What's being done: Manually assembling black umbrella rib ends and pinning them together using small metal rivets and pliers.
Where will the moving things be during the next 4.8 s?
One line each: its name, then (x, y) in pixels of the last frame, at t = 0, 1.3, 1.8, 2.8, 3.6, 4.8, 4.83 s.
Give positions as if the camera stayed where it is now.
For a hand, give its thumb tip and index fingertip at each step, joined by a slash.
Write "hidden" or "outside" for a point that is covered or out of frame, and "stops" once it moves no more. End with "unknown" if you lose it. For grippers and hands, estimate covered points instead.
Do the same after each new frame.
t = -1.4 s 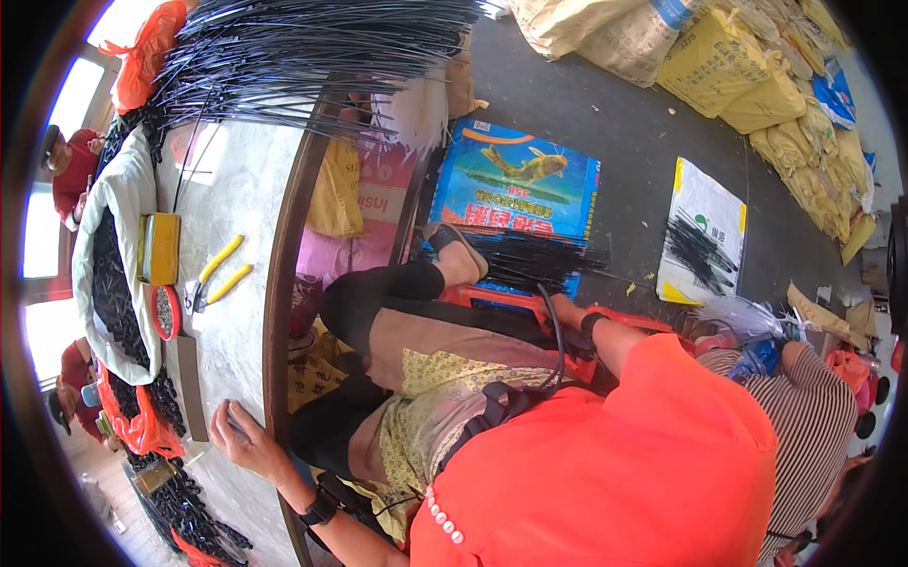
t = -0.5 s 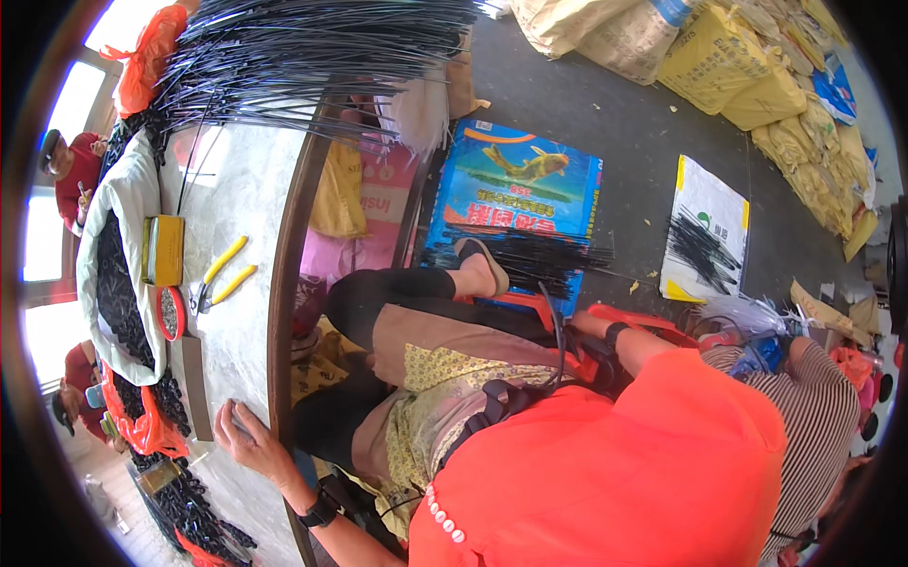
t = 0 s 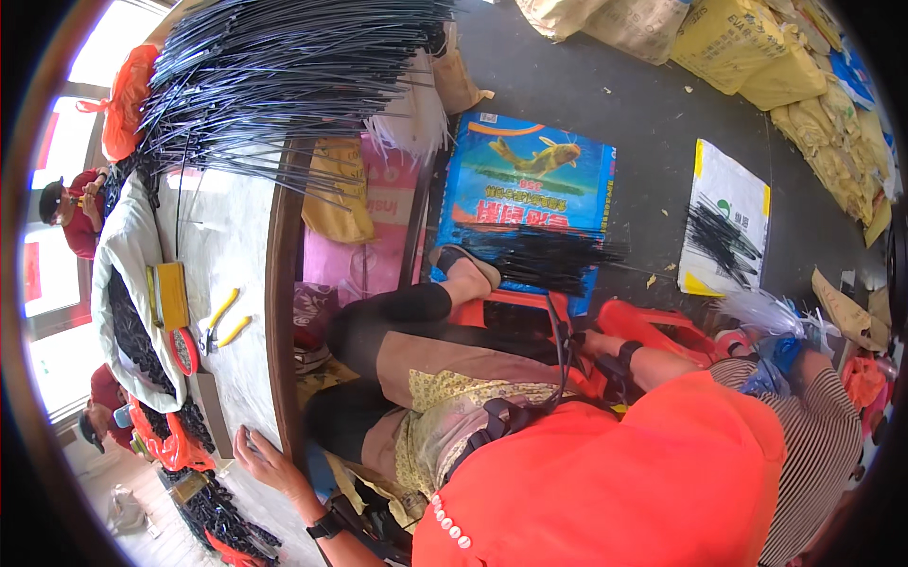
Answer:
large bundle of black umbrella ribs: (533, 258) (533, 258) (533, 258) (533, 258) (533, 258) (515, 267) (510, 264)
left hand: (252, 436)/(241, 429) (305, 445)/(275, 418) (300, 441)/(273, 410) (296, 439)/(280, 413) (331, 426)/(322, 402) (444, 240)/(441, 246) (440, 237)/(436, 244)
right hand: (567, 343)/(567, 347) (587, 353)/(588, 359) (617, 348)/(621, 353) (644, 334)/(649, 339) (665, 215)/(658, 216) (512, 262)/(515, 263) (510, 258)/(514, 257)

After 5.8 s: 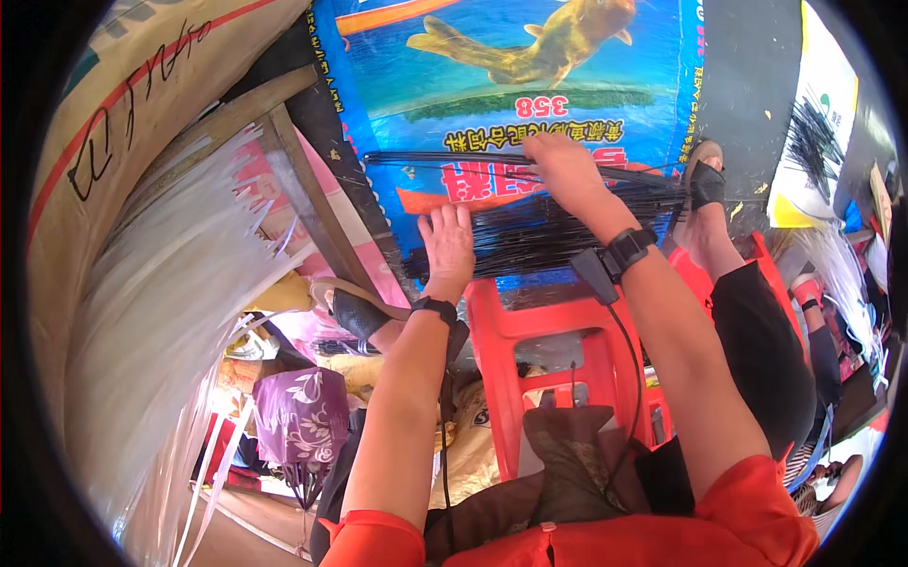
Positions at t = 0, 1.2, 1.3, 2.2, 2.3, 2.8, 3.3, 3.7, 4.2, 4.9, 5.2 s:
large bundle of black umbrella ribs: (536, 234) (533, 232) (534, 230) (531, 227) (534, 226) (527, 228) (523, 230) (513, 241) stops
left hand: (458, 238)/(459, 209) (429, 246)/(434, 225) (426, 246)/(431, 230) (407, 269)/(388, 261) (413, 269)/(399, 259) (423, 267)/(402, 248) (401, 253)/(384, 225) (494, 297)/(485, 282) (517, 553)/(524, 551) outside (419, 518)/(419, 511)
right hand: (537, 164)/(530, 154) (524, 192)/(519, 189) (521, 199)/(519, 193) (552, 184)/(558, 170) (559, 184)/(564, 171) (549, 190)/(556, 178) (534, 203)/(545, 186) (497, 289)/(499, 280) (506, 297)/(501, 298) (556, 403)/(551, 400) (644, 405)/(647, 389)

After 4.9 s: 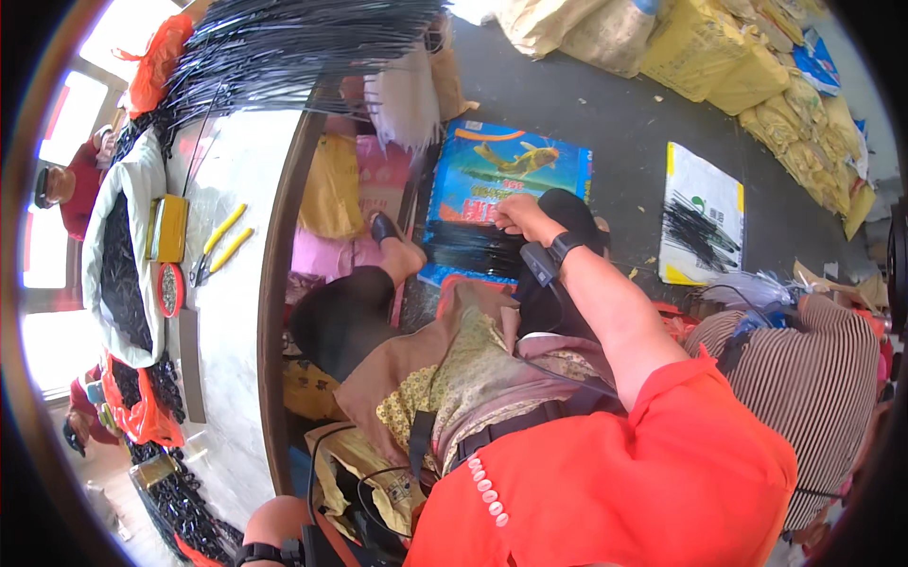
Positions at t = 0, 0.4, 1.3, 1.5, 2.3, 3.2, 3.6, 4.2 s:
left hand: (289, 520)/(284, 528) (302, 435)/(303, 440) (439, 324)/(442, 312) (457, 348)/(464, 331) outside/(584, 553) (298, 448)/(285, 441) (393, 319)/(377, 308) (423, 371)/(418, 362)
right hand: (497, 206)/(495, 211) (541, 229)/(540, 221) (554, 225)/(567, 213) (553, 226)/(565, 215) (519, 219)/(527, 206) (367, 253)/(360, 211) (348, 273)/(337, 252) (340, 268)/(332, 257)

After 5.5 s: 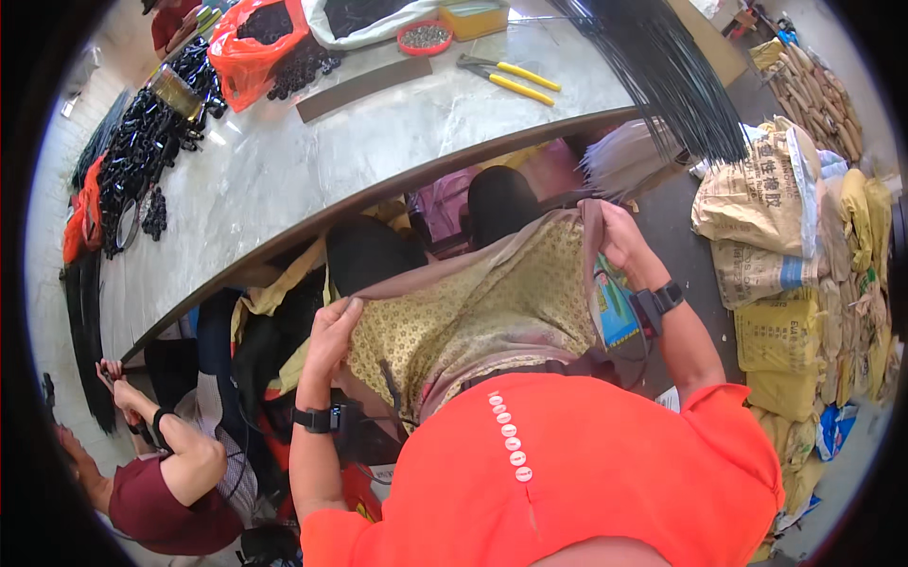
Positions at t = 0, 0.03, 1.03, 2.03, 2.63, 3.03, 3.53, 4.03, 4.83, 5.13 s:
handful of black umbrella ribs: hidden hidden hidden hidden hidden hidden hidden (599, 62) (603, 49) (603, 37)
left hand: (362, 306)/(362, 321) (362, 300)/(362, 317) (372, 351)/(353, 335) (351, 329)/(347, 333) (419, 197)/(416, 189) (400, 146)/(395, 149) (398, 144)/(393, 147) (388, 152)/(384, 155) (393, 151)/(392, 153) (395, 150)/(392, 152)
right hand: (594, 197)/(579, 201) (596, 196)/(579, 199) (545, 188)/(530, 173) (557, 239)/(558, 243) (606, 141)/(611, 137) (624, 106)/(633, 106) (623, 85)/(630, 81) (605, 54)/(616, 46) (630, 39)/(632, 38) (629, 29)/(627, 30)

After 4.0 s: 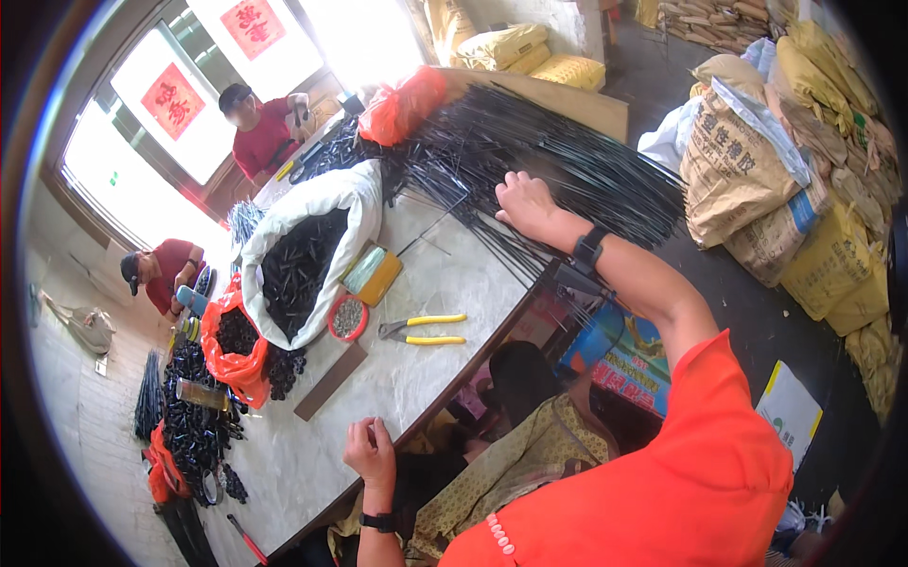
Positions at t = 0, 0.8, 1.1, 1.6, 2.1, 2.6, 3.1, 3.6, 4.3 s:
handful of black umbrella ribs: (504, 227) (502, 204) (492, 197) (489, 205) (477, 227) (461, 242) (440, 268) (294, 357) (195, 385)
left hand: (376, 422)/(375, 424) (378, 423)/(378, 424) (379, 422)/(378, 424) (465, 359)/(467, 353) (498, 233)/(517, 240) (472, 246)/(488, 248) (441, 272)/(454, 274) (317, 458)/(332, 462) (293, 514)/(297, 504)
right hand: (504, 214)/(508, 197) (518, 174)/(519, 170) (508, 170)/(508, 169) (486, 198)/(500, 201) (460, 186)/(474, 213) (484, 186)/(488, 195) (501, 232)/(495, 202) (487, 210)/(483, 188) (484, 209)/(509, 181)

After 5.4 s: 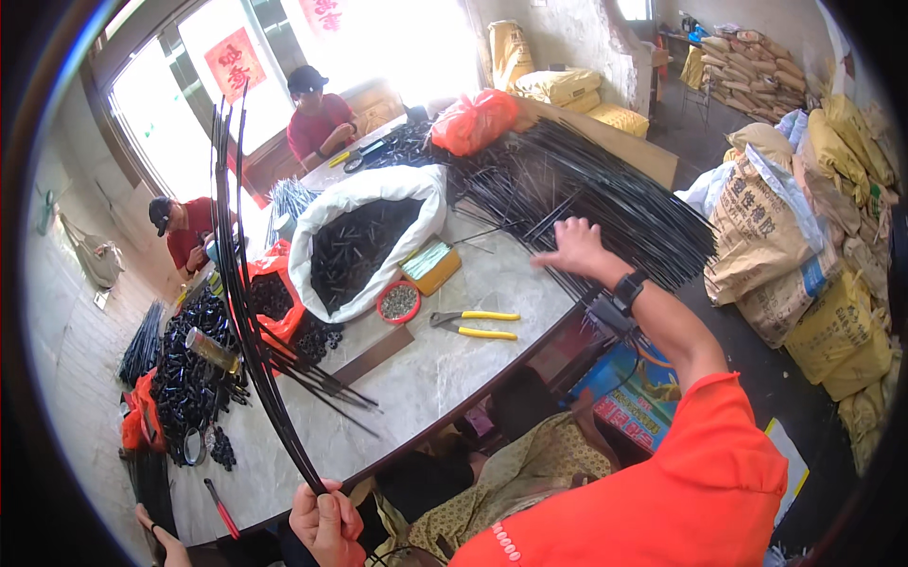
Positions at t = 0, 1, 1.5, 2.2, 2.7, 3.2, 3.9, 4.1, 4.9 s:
handful of black umbrella ribs: (253, 347) (262, 388) (298, 351) (284, 320) (274, 290) (292, 327) (304, 357) (300, 365) (293, 385)
left hand: (326, 495)/(333, 482) (318, 480)/(326, 473) (335, 451)/(353, 439) (357, 389)/(367, 379) (354, 369)/(363, 362) (360, 401)/(377, 398) (354, 429)/(364, 422) (352, 433)/(362, 425) (346, 436)/(356, 434)
right hand: (543, 257)/(558, 232) (543, 179)/(543, 163) (371, 340)/(372, 358) (249, 336)/(256, 355) (259, 346)/(272, 363) (290, 352)/(298, 376) (315, 378)/(321, 375) (314, 380)/(325, 377) (319, 378)/(332, 387)

